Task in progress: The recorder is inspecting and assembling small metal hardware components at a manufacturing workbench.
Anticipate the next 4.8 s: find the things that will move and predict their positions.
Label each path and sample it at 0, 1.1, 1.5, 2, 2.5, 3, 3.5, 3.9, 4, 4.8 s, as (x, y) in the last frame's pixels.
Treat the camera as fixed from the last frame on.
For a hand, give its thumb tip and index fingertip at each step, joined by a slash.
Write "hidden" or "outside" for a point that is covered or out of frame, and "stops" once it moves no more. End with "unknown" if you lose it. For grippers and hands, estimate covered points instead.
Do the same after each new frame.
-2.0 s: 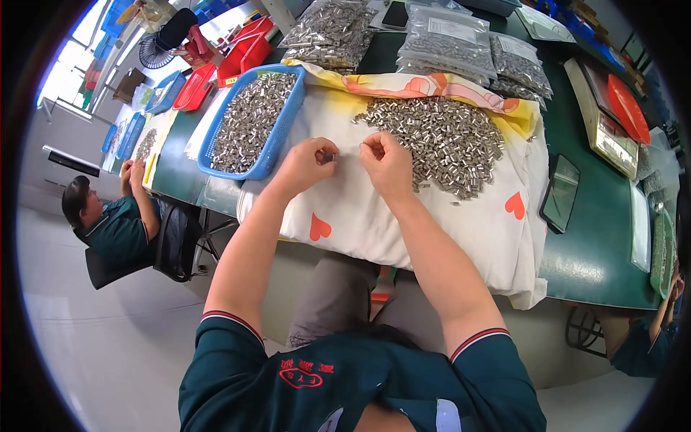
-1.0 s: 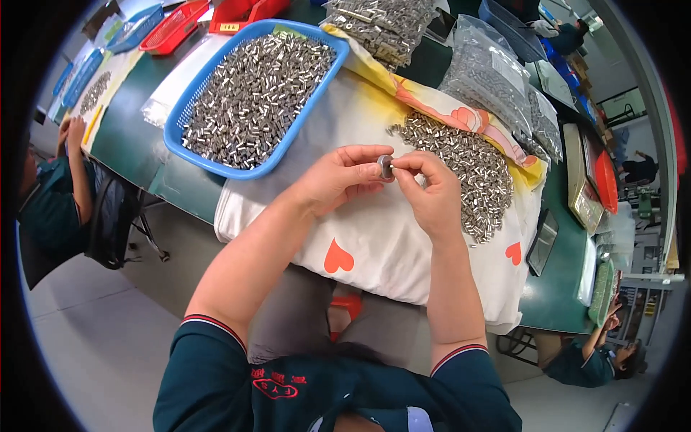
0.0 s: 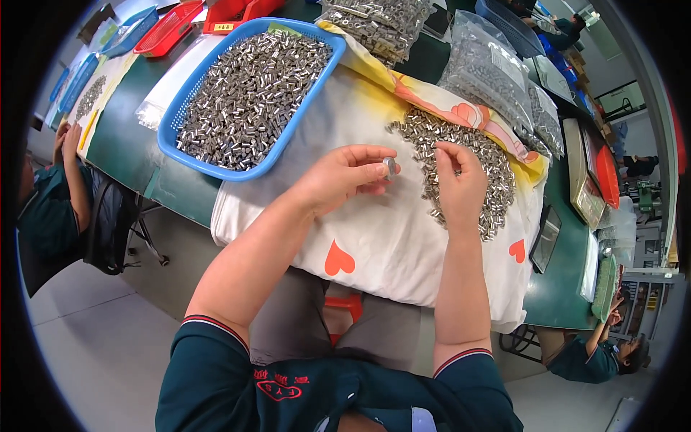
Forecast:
round metal ring gauge: (390, 167) (393, 183) (395, 162) (403, 163) (398, 168) (396, 202) (396, 167) (398, 154) (398, 155) (397, 176)
small metal sleeve: hidden hidden (405, 163) (408, 163) (402, 169) (390, 186) (378, 203) stops
small metal sleeve: hidden hidden hidden hidden hidden hidden (404, 134) (403, 155) (403, 156) (384, 188)
left hand: (385, 167)/(394, 157) (387, 192)/(395, 176) (390, 159)/(399, 147) (397, 165)/(406, 153) (391, 171)/(398, 159) (387, 210)/(400, 196) (387, 179)/(401, 164) (389, 155)/(400, 142) (390, 157)/(400, 144) (389, 184)/(399, 171)
right hand: (439, 154)/(440, 150) (413, 166)/(415, 164) (408, 170)/(408, 162) (410, 170)/(411, 165) (408, 175)/(408, 169) (397, 131)/(397, 131) (408, 139)/(409, 137) (406, 164)/(406, 156) (405, 164)/(406, 157) (416, 156)/(415, 150)

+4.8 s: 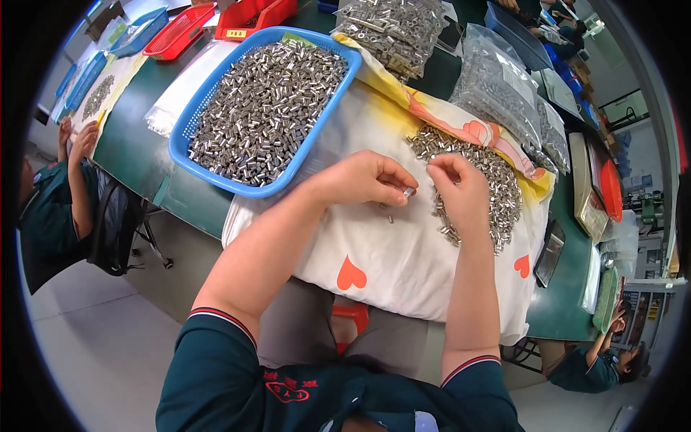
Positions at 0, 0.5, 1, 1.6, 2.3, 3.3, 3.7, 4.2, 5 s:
round metal ring gauge: (409, 192) (412, 198) (408, 167) (407, 177) (412, 188) (423, 170) (418, 176) (409, 197) (407, 164)
small metal sleeve: (397, 205) (384, 224) stops
small metal sleeve: hidden hidden (411, 169) (409, 180) (354, 213) stops
small metal sleeve: hidden hidden hidden hidden hidden (423, 174) (418, 181) (410, 195) (397, 220)
left hand: (402, 200)/(411, 187) (405, 208)/(415, 195) (402, 169)/(410, 156) (401, 179)/(409, 168) (405, 198)/(414, 185) (411, 175)/(418, 162) (413, 185)/(421, 174) (403, 208)/(413, 194) (402, 165)/(409, 153)
right hand: (429, 173)/(428, 167) (415, 141)/(416, 142) (417, 175)/(416, 167) (417, 183)/(417, 177) (422, 136)/(420, 136) (423, 177)/(426, 172) (424, 183)/(425, 179) (432, 154)/(434, 152) (417, 173)/(418, 165)

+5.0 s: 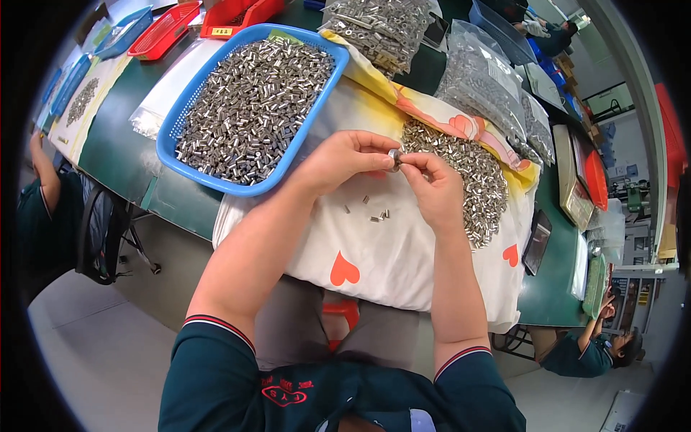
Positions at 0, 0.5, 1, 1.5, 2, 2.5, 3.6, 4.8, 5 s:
round metal ring gauge: (394, 159) (391, 167) (396, 179) (396, 164) (395, 165) (392, 167) (397, 180) (394, 175) (398, 182)
small metal sleeve: (399, 160) (396, 169) (346, 203) (346, 203) (346, 203) (346, 203) (346, 203) hidden hidden
small metal sleeve: hidden hidden hidden (409, 162) (398, 169) (396, 169) (348, 204) hidden hidden
small metal sleeve: hidden hidden hidden hidden hidden hidden (411, 162) (398, 177) hidden
left hand: (389, 160)/(396, 148) (387, 172)/(391, 159) (391, 186)/(398, 174) (393, 171)/(397, 159) (390, 170)/(395, 159) (388, 170)/(393, 158) (392, 187)/(398, 175) (391, 179)/(395, 168) (393, 191)/(400, 177)
right hand: (404, 167)/(405, 160) (404, 174)/(404, 168) (407, 147)/(408, 146) (413, 154)/(413, 153) (405, 174)/(407, 170) (402, 175)/(403, 171) (421, 163)/(419, 160) (403, 183)/(404, 175) (428, 167)/(429, 160)

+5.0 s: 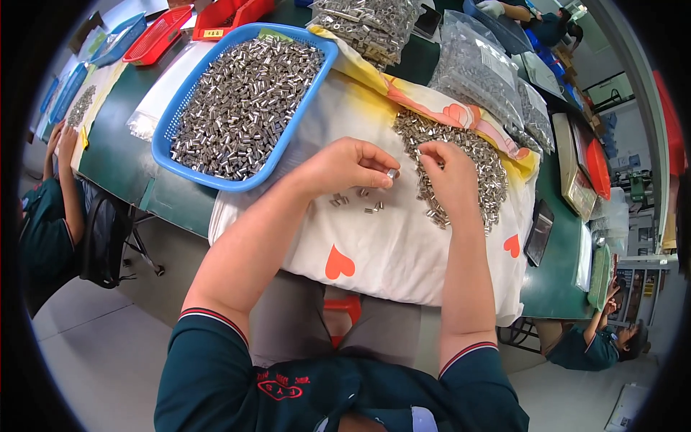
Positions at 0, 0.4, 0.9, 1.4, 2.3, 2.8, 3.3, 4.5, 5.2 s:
round metal ring gauge: (393, 174) (396, 173) (390, 160) (389, 167) (389, 165) (389, 165) (381, 159) (366, 186) (380, 155)
left hand: (388, 183)/(395, 169) (391, 181)/(397, 168) (385, 160)/(391, 149) (383, 172)/(390, 160) (383, 167)/(391, 154) (384, 168)/(392, 156) (377, 166)/(381, 154) (362, 195)/(369, 179) (372, 155)/(380, 142)
right hand: (424, 157)/(425, 150) (410, 147)/(409, 147) (401, 166)/(400, 160) (400, 175)/(400, 168) (403, 172)/(402, 170) (400, 174)/(401, 169) (392, 170)/(391, 162) (410, 168)/(411, 170) (397, 166)/(395, 158)

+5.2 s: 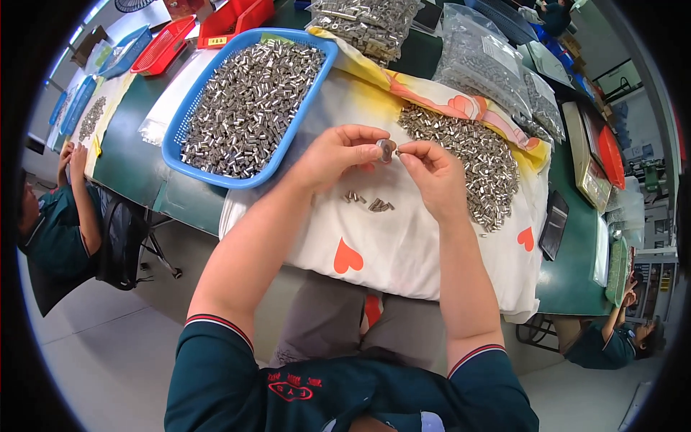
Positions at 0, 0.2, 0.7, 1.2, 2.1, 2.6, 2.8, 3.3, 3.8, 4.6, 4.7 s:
round metal ring gauge: (385, 150) (390, 155) (391, 159) (390, 160) (393, 167) (392, 156) (392, 158) (392, 160) (390, 169) (392, 160) (392, 161)
left hand: (377, 150)/(386, 137) (384, 157)/(391, 145) (385, 160)/(395, 147) (387, 166)/(394, 151) (389, 175)/(397, 162) (387, 160)/(393, 146) (387, 162)/(393, 148) (385, 165)/(394, 152) (386, 173)/(391, 160) (386, 166)/(393, 150) (386, 166)/(393, 152)
right hand: (403, 159)/(401, 152) (398, 164)/(397, 158) (400, 166)/(400, 159) (402, 170)/(401, 161) (423, 151)/(422, 149) (403, 166)/(400, 158) (403, 166)/(402, 158) (403, 169)/(400, 161) (408, 167)/(409, 159) (406, 169)/(404, 161) (404, 169)/(401, 160)

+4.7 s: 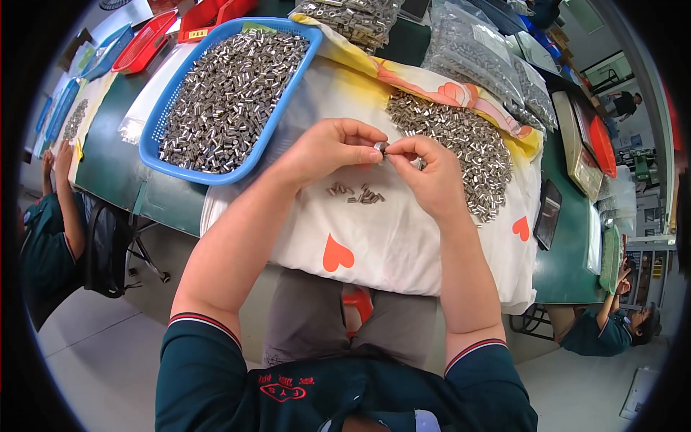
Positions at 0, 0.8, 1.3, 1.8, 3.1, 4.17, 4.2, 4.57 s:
round metal ring gauge: (381, 150) (378, 151) (384, 161) (381, 144) (387, 157) (370, 143) (370, 144) (367, 149)
small metal sleeve: hidden hidden hidden hidden hidden (358, 176) (366, 166) (376, 152)
right hand: (394, 158)/(391, 149) (392, 158)/(390, 152) (423, 141)/(426, 135) (408, 145)/(410, 142) (405, 137)/(408, 134) (367, 181)/(371, 176) (372, 178)/(375, 172) (385, 159)/(386, 154)

